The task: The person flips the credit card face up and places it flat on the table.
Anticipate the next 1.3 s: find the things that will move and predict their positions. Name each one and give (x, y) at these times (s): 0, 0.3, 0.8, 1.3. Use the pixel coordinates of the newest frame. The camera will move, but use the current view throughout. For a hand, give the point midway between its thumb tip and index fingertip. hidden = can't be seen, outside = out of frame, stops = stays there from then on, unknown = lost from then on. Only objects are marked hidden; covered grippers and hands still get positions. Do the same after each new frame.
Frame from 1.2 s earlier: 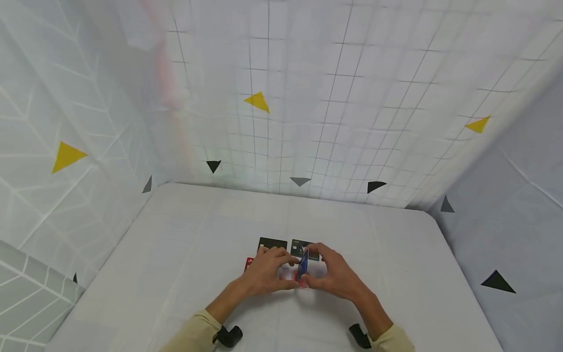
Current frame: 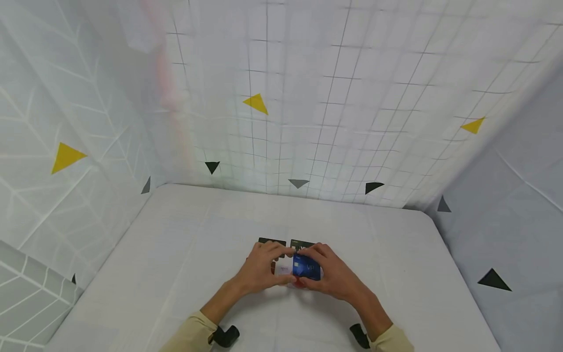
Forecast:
blue credit card: (307, 267) (308, 268) (306, 271) (299, 294)
left hand: (301, 266) (302, 267) (298, 271) (291, 294)
right hand: (304, 267) (304, 268) (305, 273) (310, 298)

